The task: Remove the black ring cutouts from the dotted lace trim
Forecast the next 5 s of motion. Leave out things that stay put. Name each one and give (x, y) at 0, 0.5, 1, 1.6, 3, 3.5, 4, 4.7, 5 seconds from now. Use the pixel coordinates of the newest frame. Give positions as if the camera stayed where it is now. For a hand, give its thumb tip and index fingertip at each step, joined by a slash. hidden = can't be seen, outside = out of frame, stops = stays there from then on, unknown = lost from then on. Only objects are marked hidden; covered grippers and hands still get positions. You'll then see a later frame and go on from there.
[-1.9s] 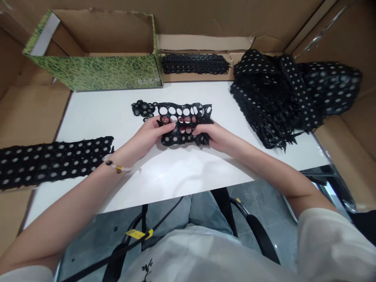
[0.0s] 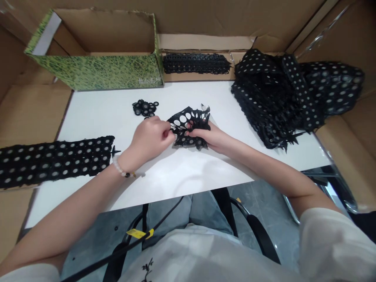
black perforated lace strip: (190, 127) (191, 128) (195, 126) (194, 120) (190, 123) (190, 120) (187, 123) (186, 118) (185, 119)
left hand: (167, 133)/(160, 139) (185, 138)/(177, 149) unknown
right hand: (189, 135)/(190, 128) (190, 139)/(189, 131) (193, 139)/(192, 130) (198, 132)/(197, 122) (185, 136)/(187, 124) (186, 131)/(191, 119) (183, 135)/(187, 121) (186, 132)/(191, 118) (186, 130)/(190, 118)

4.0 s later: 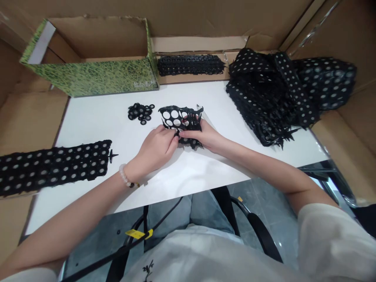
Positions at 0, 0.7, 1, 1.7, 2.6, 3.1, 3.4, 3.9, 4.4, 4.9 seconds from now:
left hand: (177, 138)/(174, 146) (132, 102)/(137, 105) (143, 110)/(135, 95) (174, 139)/(166, 147) (180, 140)/(168, 141) (131, 101)/(136, 107) (150, 114)/(151, 107) (177, 138)/(168, 142) (148, 116)/(148, 122) (143, 109)/(135, 120)

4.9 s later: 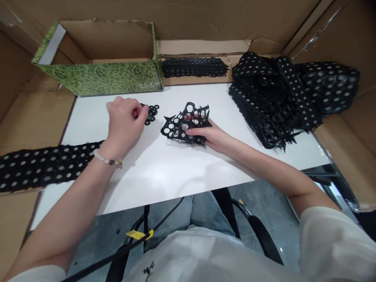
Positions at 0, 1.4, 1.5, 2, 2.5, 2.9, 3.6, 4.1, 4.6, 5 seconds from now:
left hand: (147, 110)/(140, 120) (134, 103)/(138, 107) (136, 105)/(139, 107) (182, 139)/(171, 143) (139, 104)/(142, 113) (171, 123)/(163, 127) (166, 125)/(165, 137) (148, 108)/(148, 110) (180, 137)/(173, 143) (181, 134)/(169, 145)

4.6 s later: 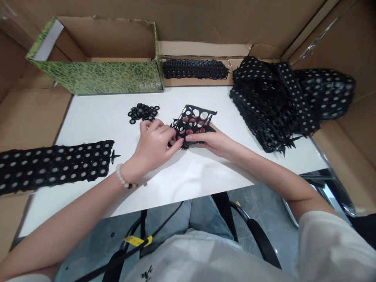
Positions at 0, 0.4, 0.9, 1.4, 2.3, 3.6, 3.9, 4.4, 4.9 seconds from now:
left hand: (181, 139)/(174, 145) (182, 136)/(170, 147) (185, 142)/(173, 146) (179, 135)/(176, 145) (179, 138)/(179, 141) (168, 124)/(161, 131) (185, 143)/(174, 149) (173, 129)/(169, 141) (184, 143)/(179, 148)
right hand: (185, 139)/(185, 123) (185, 138)/(184, 122) (185, 137)/(185, 122) (185, 137)/(186, 117) (191, 133)/(190, 124) (186, 137)/(188, 124) (184, 140)/(184, 124) (185, 137)/(187, 121) (184, 140)/(188, 130)

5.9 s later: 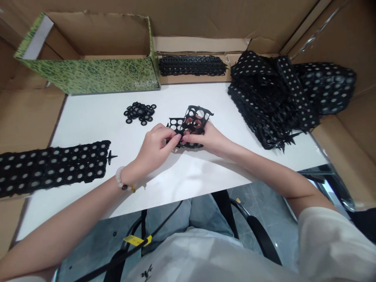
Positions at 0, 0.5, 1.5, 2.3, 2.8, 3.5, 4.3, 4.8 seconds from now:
left hand: (178, 136)/(174, 147) (180, 140)/(172, 153) (144, 106)/(147, 110) (179, 137)/(172, 142) (180, 138)/(172, 147) (148, 113)/(151, 111) (177, 138)/(176, 150) (138, 109)/(141, 107)
right hand: (181, 143)/(187, 128) (180, 149)/(181, 123) (185, 135)/(186, 120) (183, 135)/(184, 115) (180, 141)/(180, 117) (183, 132)/(189, 126) (181, 146)/(185, 123) (202, 128)/(203, 124)

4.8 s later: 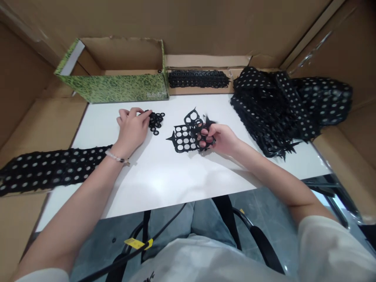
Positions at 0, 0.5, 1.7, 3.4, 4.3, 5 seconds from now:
black perforated lace strip: (191, 133) (231, 65) hidden (198, 80) stops
black dotted lace strip: (58, 168) (58, 168) (58, 168) (97, 161) (140, 159) (140, 159)
white pen-shaped tool: (211, 131) (211, 131) (211, 131) (211, 131) (199, 134) (212, 139)
left hand: (149, 117)/(152, 115) (165, 127)/(169, 121) (174, 139)/(182, 135) unknown
right hand: (207, 135)/(207, 131) (250, 23)/(256, 30) unknown

